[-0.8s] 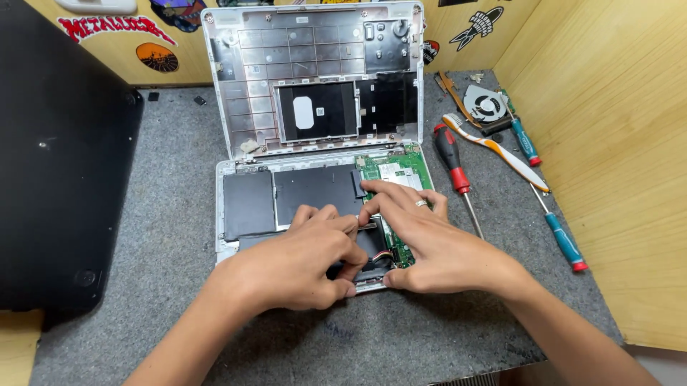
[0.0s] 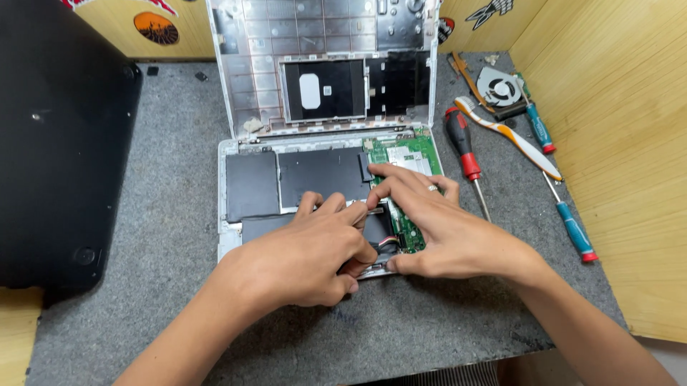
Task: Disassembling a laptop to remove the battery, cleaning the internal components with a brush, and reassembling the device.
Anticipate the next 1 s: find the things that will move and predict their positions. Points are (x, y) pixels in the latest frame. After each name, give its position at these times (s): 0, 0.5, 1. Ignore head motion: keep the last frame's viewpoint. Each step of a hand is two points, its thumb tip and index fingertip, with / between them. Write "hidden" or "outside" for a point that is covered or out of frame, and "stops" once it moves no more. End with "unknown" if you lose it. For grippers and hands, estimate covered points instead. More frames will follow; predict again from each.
left hand: (348, 284)/(339, 286) (341, 280)/(341, 293) (356, 270)/(338, 272)
right hand: (393, 268)/(376, 217) (388, 272)/(377, 219) (412, 267)/(381, 221)

